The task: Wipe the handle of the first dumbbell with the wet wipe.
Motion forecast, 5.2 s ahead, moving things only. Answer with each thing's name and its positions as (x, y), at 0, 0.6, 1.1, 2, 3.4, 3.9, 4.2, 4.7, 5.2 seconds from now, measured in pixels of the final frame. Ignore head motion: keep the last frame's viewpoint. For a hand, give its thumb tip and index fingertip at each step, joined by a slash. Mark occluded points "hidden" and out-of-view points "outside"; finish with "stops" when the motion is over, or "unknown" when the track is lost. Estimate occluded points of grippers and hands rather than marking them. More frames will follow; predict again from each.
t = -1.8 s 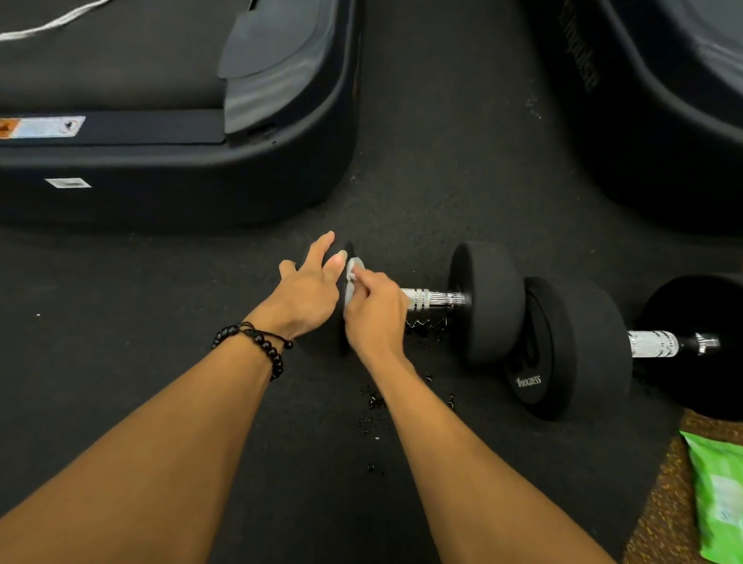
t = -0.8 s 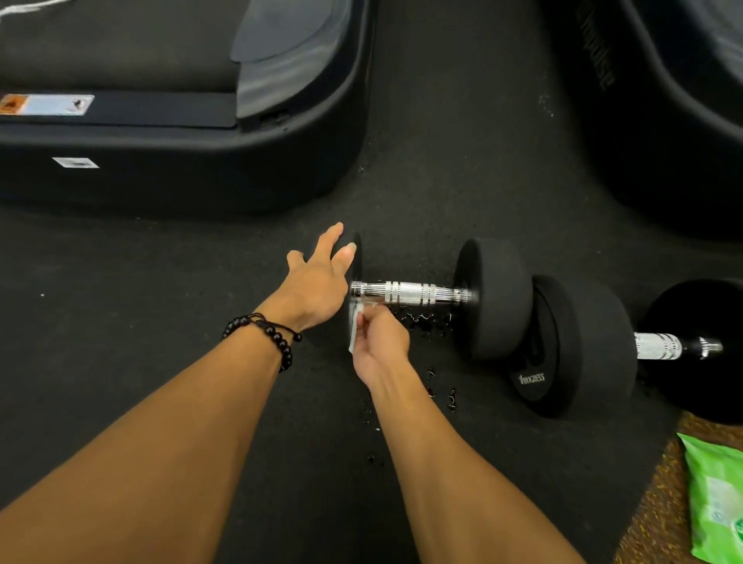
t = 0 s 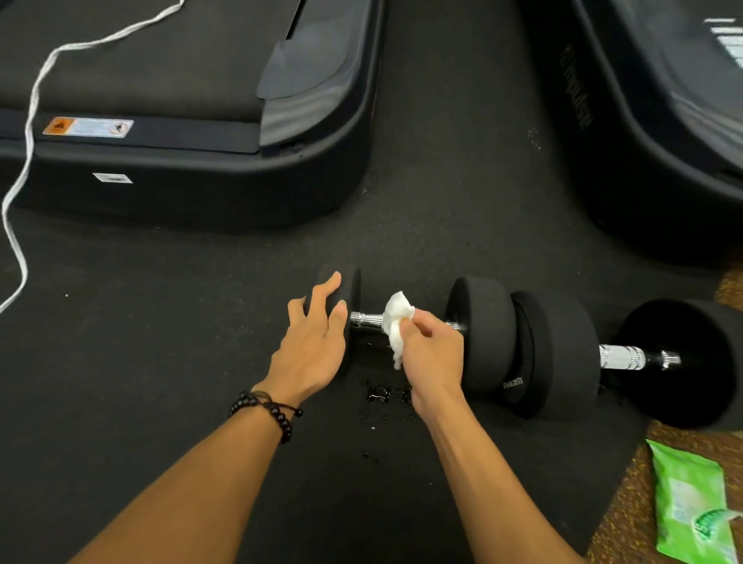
black dumbbell with chrome handle: (406, 324) (405, 380) (401, 373) (400, 380) (393, 470) (390, 469) (388, 468) stops
white wet wipe: (397, 320) (359, 332) (365, 315) (374, 337) (353, 412) (376, 419) (380, 431) (401, 438) (403, 438)
left hand: (341, 299)/(339, 272) (332, 308)/(343, 307) (329, 298)/(341, 298) (328, 309)/(341, 306) (318, 400)/(331, 384) (316, 399)/(330, 383) (316, 402)/(330, 385) (318, 395)/(332, 381) (329, 392)/(332, 378)
right hand: (405, 326)/(388, 319) (369, 338)/(357, 343) (373, 320)/(366, 328) (387, 354)/(382, 368) (375, 433)/(375, 447) (398, 430)/(395, 430) (398, 449)/(398, 435) (419, 445)/(406, 436) (428, 435)/(419, 431)

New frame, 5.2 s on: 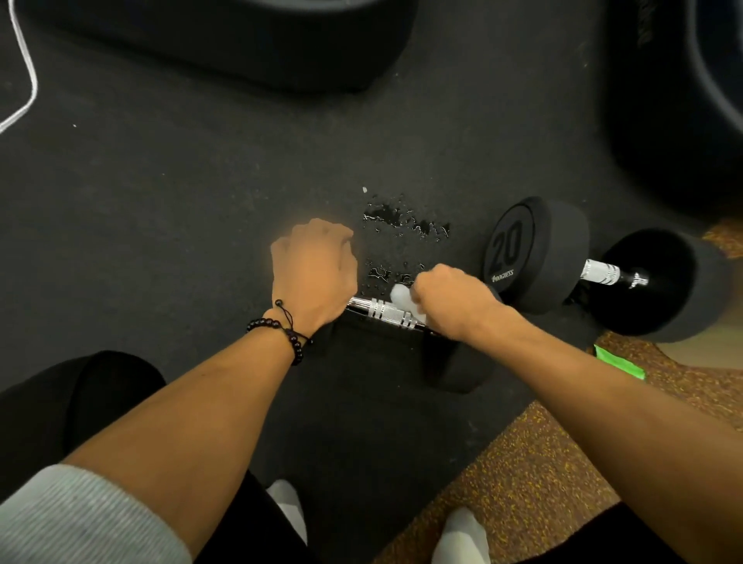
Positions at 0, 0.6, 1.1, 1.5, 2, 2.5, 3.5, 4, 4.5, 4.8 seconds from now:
black dumbbell with chrome handle: (392, 314) (395, 313) (391, 302) (389, 305) (390, 311) (390, 299) (407, 245) (411, 229) stops
white wet wipe: (404, 298) (421, 289) (440, 321) (440, 312) (440, 330) (442, 305) (460, 245) (462, 230) (462, 219) (447, 271)
left hand: (348, 247)/(350, 238) (421, 283)/(423, 273) (427, 325)/(433, 322) (435, 327)/(440, 329) (439, 313)/(431, 318) (434, 318)/(440, 318) (452, 246)/(448, 253) (456, 221)/(457, 225) (456, 210)/(453, 215) (443, 259)/(444, 259)
right hand: (426, 297)/(418, 295) (468, 286)/(465, 280) (475, 272)/(460, 270) (478, 274)/(461, 271) (475, 280)/(463, 281) (471, 259)/(464, 271) (485, 218)/(478, 219) (492, 211)/(479, 210) (493, 198)/(482, 196) (491, 205)/(479, 200)

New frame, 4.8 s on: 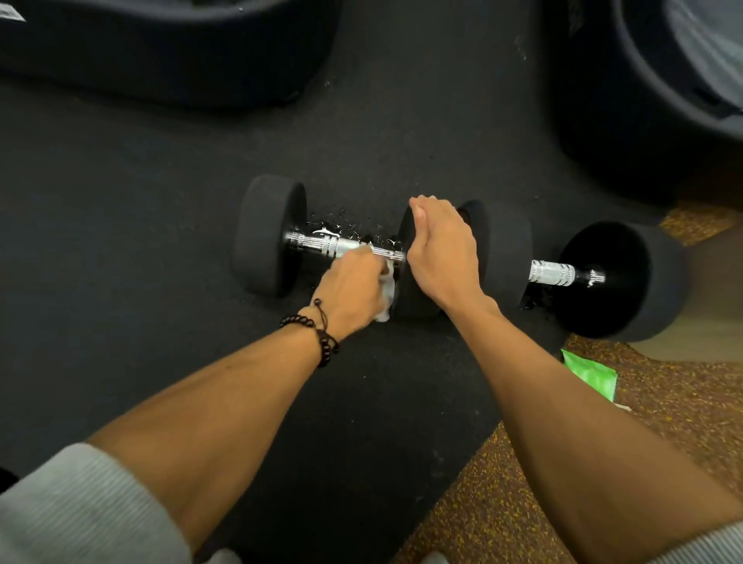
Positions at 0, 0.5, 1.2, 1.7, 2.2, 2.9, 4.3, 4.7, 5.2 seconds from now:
black dumbbell with chrome handle: (345, 248) (349, 230) (348, 217) (350, 218) (349, 223) (347, 232) stops
white wet wipe: (387, 291) (380, 305) (397, 225) (392, 215) (359, 220) hidden (372, 243) (370, 247) (346, 233)
left hand: (380, 278)/(382, 277) (377, 277)/(384, 274) (389, 220)/(385, 228) (382, 217)/(388, 211) (344, 221)/(355, 204) (384, 231)/(385, 239) (361, 242)/(373, 223) (354, 248)/(360, 223) (346, 234)/(348, 194)
right hand: (422, 215)/(412, 209) (411, 202)/(412, 188) (416, 151)/(422, 201) (416, 153)/(421, 203) (417, 166)/(417, 208) (418, 187)/(404, 201) (417, 207)/(411, 197) (413, 207)/(413, 193) (402, 202)/(397, 190)

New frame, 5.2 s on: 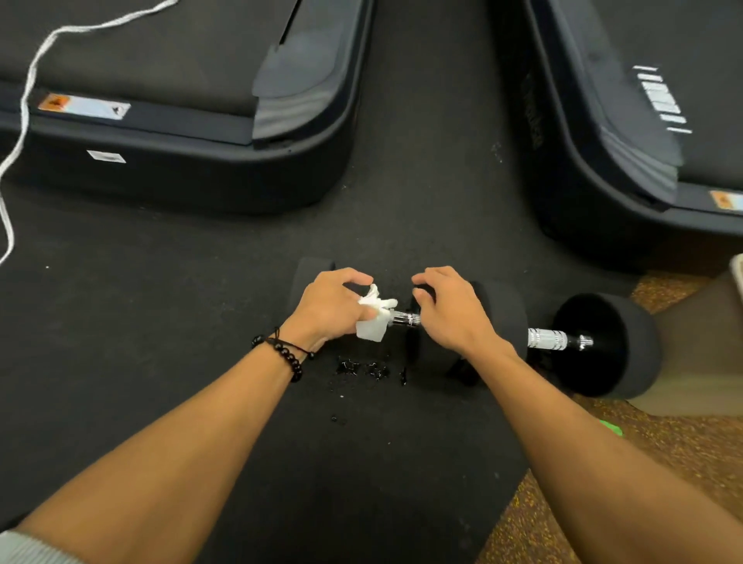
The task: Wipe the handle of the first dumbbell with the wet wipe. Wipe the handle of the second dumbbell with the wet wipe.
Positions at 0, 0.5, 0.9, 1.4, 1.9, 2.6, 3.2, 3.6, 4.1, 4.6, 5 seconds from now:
white wet wipe: (375, 314) (410, 316) (427, 317) (529, 312) (569, 323) (538, 358) (532, 355) (524, 344) (531, 356) (563, 326) (573, 325)
left hand: (376, 315)/(375, 283) (401, 277)/(399, 295) (424, 295)/(416, 288) (520, 268)/(507, 286) (535, 337)/(518, 292) (524, 299)/(509, 297) stops
right hand: (419, 288)/(413, 277) (410, 299)/(411, 303) (424, 314)/(435, 287) (527, 293)/(513, 280) (580, 311)/(579, 327) (544, 326)/(539, 330) (545, 341)/(534, 331) (536, 325)/(526, 322) (539, 357)/(527, 327) (576, 340)/(568, 327) (572, 341)/(566, 343)

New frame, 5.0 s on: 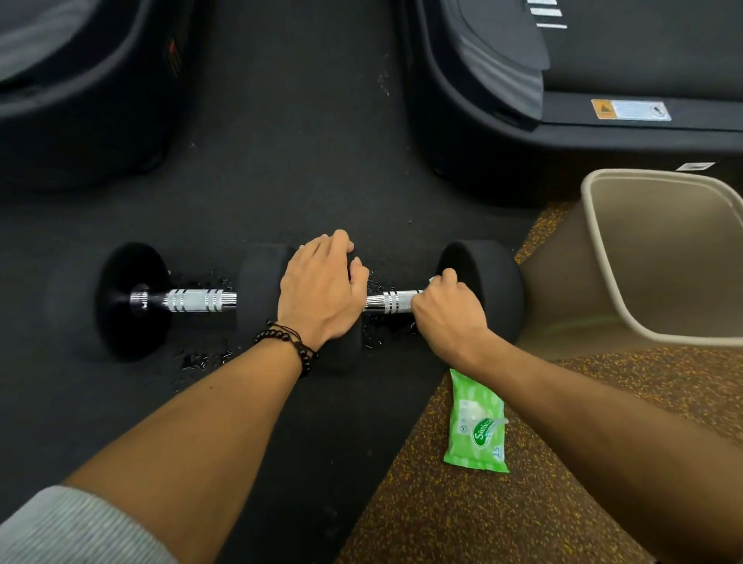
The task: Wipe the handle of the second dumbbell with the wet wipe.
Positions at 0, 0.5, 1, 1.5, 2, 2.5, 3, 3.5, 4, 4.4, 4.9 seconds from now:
white wet wipe: (432, 280) (378, 303) (407, 298) (387, 297) (379, 334) (408, 319) (395, 323) (404, 309) (431, 274) (412, 277) (385, 281)
right hand: (429, 299)/(428, 301) (393, 327)/(381, 303) (420, 308)/(411, 286) (391, 294)/(384, 280) (363, 301)/(365, 294) (413, 294)/(402, 291) (385, 299)/(379, 289) (405, 293)/(396, 282) (433, 256)/(425, 240) (424, 292)/(425, 292) (399, 281)/(389, 268)

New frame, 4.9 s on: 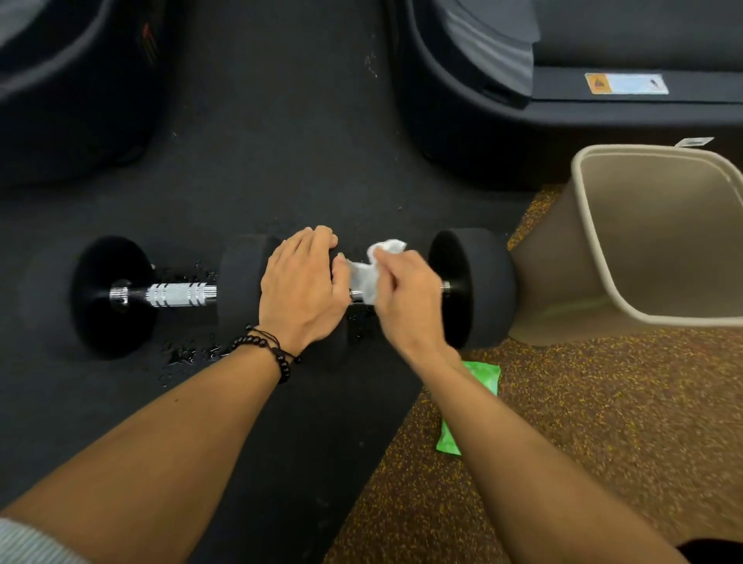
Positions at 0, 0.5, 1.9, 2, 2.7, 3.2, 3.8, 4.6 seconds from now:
black dumbbell with chrome handle: (392, 292) (393, 294) (394, 293) (394, 294) (392, 294) (393, 295) (396, 303) (396, 342)
white wet wipe: (371, 270) (375, 286) (398, 304) (414, 300) (407, 302) (409, 302) (399, 301) (407, 344)
left hand: (338, 258)/(333, 251) (338, 257)/(332, 250) (337, 257)/(331, 248) (337, 257)/(331, 248) (339, 259)/(331, 251) (339, 259)/(331, 251) (342, 279)/(331, 260) (334, 287)/(333, 279)
right hand: (385, 270)/(375, 256) (372, 301)/(371, 279) (405, 320)/(412, 313) (424, 309)/(432, 302) (422, 307)/(426, 289) (422, 306)/(427, 282) (407, 318)/(411, 300) (426, 351)/(415, 342)

